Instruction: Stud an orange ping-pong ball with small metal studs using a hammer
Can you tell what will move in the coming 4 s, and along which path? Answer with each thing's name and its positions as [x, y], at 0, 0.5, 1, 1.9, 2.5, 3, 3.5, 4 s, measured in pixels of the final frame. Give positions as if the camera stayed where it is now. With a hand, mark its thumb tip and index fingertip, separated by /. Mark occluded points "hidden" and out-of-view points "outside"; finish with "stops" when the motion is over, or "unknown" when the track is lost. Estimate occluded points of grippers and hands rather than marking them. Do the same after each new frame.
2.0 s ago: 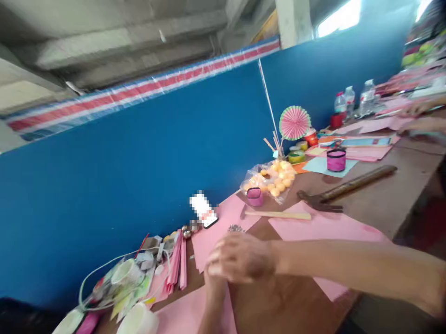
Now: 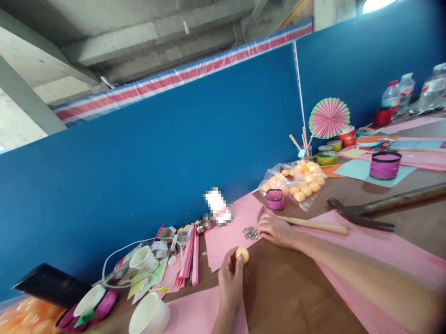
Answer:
left hand: [240, 255]/[239, 248] [241, 255]/[240, 247] [240, 256]/[237, 246] [246, 261]/[234, 245] stops
right hand: [261, 233]/[260, 237] [261, 229]/[259, 233] [258, 227]/[256, 229] [247, 241]/[248, 241] [246, 251]/[248, 251] [246, 254]/[250, 255] [246, 255]/[248, 257] [246, 257]/[248, 260]

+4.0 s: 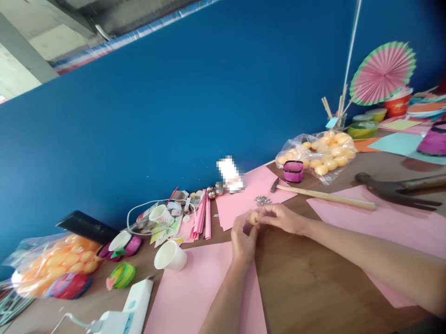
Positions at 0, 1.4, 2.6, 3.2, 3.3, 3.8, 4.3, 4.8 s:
right hand: [260, 220]/[260, 223] [259, 222]/[262, 222] [258, 218]/[260, 216] [260, 222]/[253, 213] [260, 221]/[255, 213] [265, 209]/[261, 206] [274, 201]/[269, 201] [274, 200]/[269, 200]

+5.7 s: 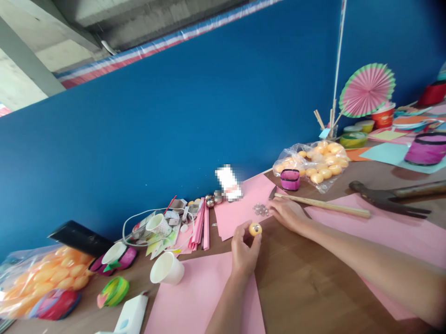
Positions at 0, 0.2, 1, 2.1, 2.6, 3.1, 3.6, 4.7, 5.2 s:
right hand: [272, 209]/[269, 211] [273, 209]/[270, 210] [272, 210]/[270, 212] [259, 224]/[259, 226] [259, 225]/[261, 226] [259, 227]/[262, 229] [259, 229]/[260, 235] stops

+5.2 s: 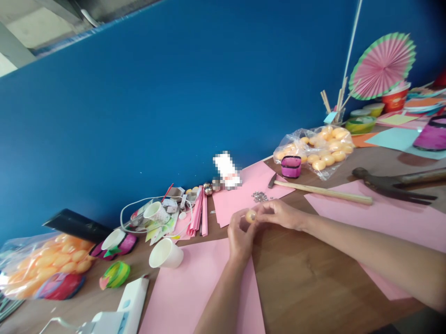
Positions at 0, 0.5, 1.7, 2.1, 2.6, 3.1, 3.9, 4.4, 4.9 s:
small hammer with light wooden handle: [318, 190] [318, 190] [317, 190] [319, 184] [290, 190] [289, 195] [291, 194] [292, 193] [293, 191]
left hand: [258, 221]/[249, 211] [257, 222]/[250, 211] [245, 215]/[239, 207] [249, 217]/[238, 206] [248, 216]/[239, 207] [248, 216]/[243, 206] [248, 216]/[248, 209] [246, 216]/[243, 205] [247, 216]/[244, 205]
right hand: [258, 218]/[261, 223] [257, 219]/[259, 220] [287, 186]/[288, 183] [287, 179]/[286, 177] [269, 198]/[260, 192] [268, 199]/[256, 195] [269, 198]/[257, 193] [268, 198]/[258, 191] [269, 196]/[260, 189]

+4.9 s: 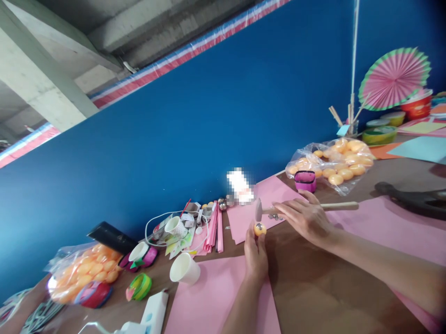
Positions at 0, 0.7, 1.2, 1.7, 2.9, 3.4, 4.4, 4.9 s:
small hammer with light wooden handle: [305, 209] [304, 212] [305, 212] [305, 211] [304, 211] [305, 212] [304, 211] [327, 206]
right hand: [283, 213]/[273, 205] [281, 215]/[272, 209] [282, 215]/[272, 209] [283, 214]/[273, 207] [282, 216]/[271, 211] [282, 216]/[272, 210] [281, 213]/[274, 206] [296, 199]/[294, 196]

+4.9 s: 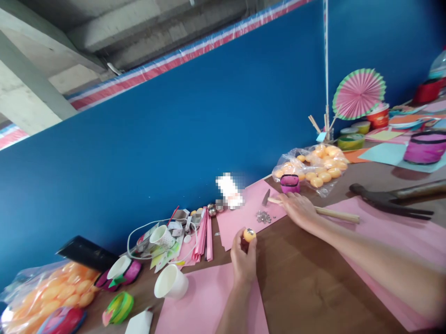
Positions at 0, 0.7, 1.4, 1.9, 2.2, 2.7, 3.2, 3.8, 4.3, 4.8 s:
left hand: [254, 238]/[247, 229] [255, 238]/[247, 229] [256, 238]/[248, 228] [256, 240]/[248, 229] [256, 239]/[247, 226] [258, 240]/[250, 228] [261, 243]/[253, 229] stops
right hand: [282, 202]/[281, 199] [277, 212]/[270, 213] [275, 214]/[274, 218] [267, 227]/[264, 228] [264, 229]/[264, 231] [262, 233]/[261, 235] [262, 233]/[264, 236] stops

